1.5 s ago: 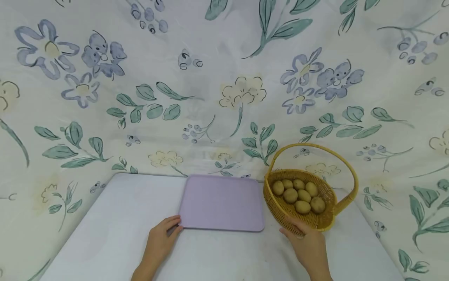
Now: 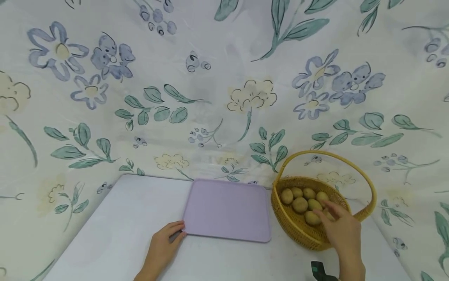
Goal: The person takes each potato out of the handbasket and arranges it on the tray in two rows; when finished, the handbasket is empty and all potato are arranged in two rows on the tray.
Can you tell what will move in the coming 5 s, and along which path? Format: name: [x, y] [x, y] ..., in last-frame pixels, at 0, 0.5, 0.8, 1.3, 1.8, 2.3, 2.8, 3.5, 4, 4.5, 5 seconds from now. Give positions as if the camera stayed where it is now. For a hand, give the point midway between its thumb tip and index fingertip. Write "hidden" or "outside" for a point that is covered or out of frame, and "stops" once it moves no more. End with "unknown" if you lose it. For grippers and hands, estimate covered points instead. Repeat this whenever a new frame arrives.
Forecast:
small yellow potato: [312, 218] [312, 218] [312, 218] [311, 217] [312, 217] [312, 217] [312, 218] [312, 218] [304, 206] [282, 196] [247, 190]
right hand: [315, 206] [312, 204] [310, 207] [309, 211] [308, 213] [306, 214] [305, 216] [306, 215] [301, 203] [276, 195] [242, 190]

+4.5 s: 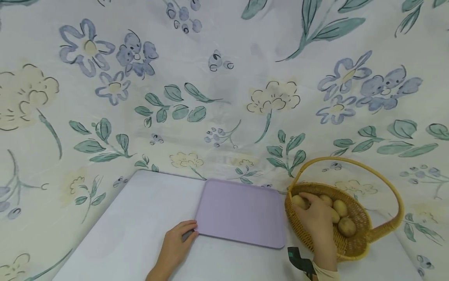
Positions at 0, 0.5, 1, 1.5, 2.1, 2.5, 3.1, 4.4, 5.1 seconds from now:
small yellow potato: [300, 202] [264, 193] [239, 190] [222, 187] [215, 186] [213, 187] stops
right hand: [292, 200] [257, 193] [231, 188] [214, 185] [208, 186] [205, 187] [204, 187] [281, 194] [331, 209]

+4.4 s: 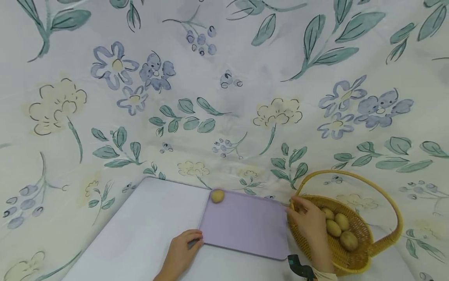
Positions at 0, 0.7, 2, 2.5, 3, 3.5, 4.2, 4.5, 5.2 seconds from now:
small yellow potato: [349, 240] hidden [347, 239] [345, 241] [344, 241] [343, 242] [341, 240] [341, 238] [330, 225]
right hand: [284, 203] [332, 219] [336, 235] [335, 239] [332, 239] [334, 240] [332, 238] [332, 236] [322, 221]

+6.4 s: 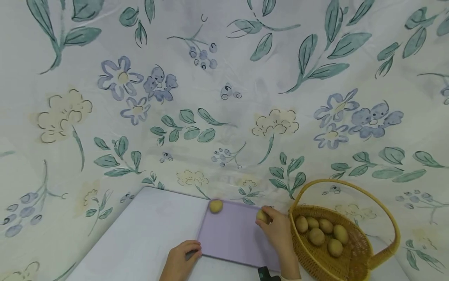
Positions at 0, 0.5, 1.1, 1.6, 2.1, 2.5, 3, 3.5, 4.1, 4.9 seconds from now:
small yellow potato: [263, 217] [244, 213] [238, 212] [233, 211] [230, 209] stops
right hand: [255, 215] [237, 213] [230, 211] [227, 211] [222, 208] [221, 207] [220, 208] [221, 207] [233, 207] [252, 209]

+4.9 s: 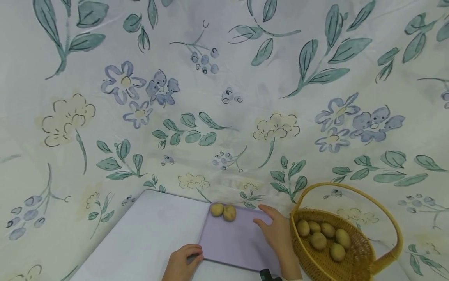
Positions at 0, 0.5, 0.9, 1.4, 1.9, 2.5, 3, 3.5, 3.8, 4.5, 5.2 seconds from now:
right hand: [253, 212] [269, 213] [289, 216] [322, 225] [337, 233] [334, 236] [333, 240] [330, 246] [328, 247] [322, 249] [326, 240]

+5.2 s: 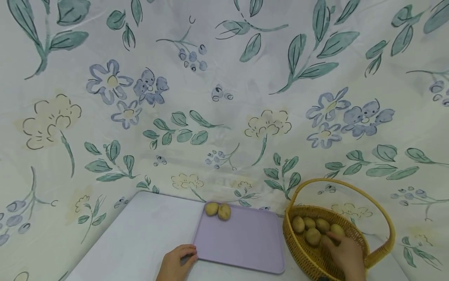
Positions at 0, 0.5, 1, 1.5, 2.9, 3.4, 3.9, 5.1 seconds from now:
small yellow potato: [327, 243] [315, 235] [308, 227] [294, 223] [249, 212] [244, 212] [241, 212] [239, 215]
right hand: [320, 236] [310, 227] [300, 223] [286, 219] [241, 210] [236, 210] [234, 211] [232, 213]

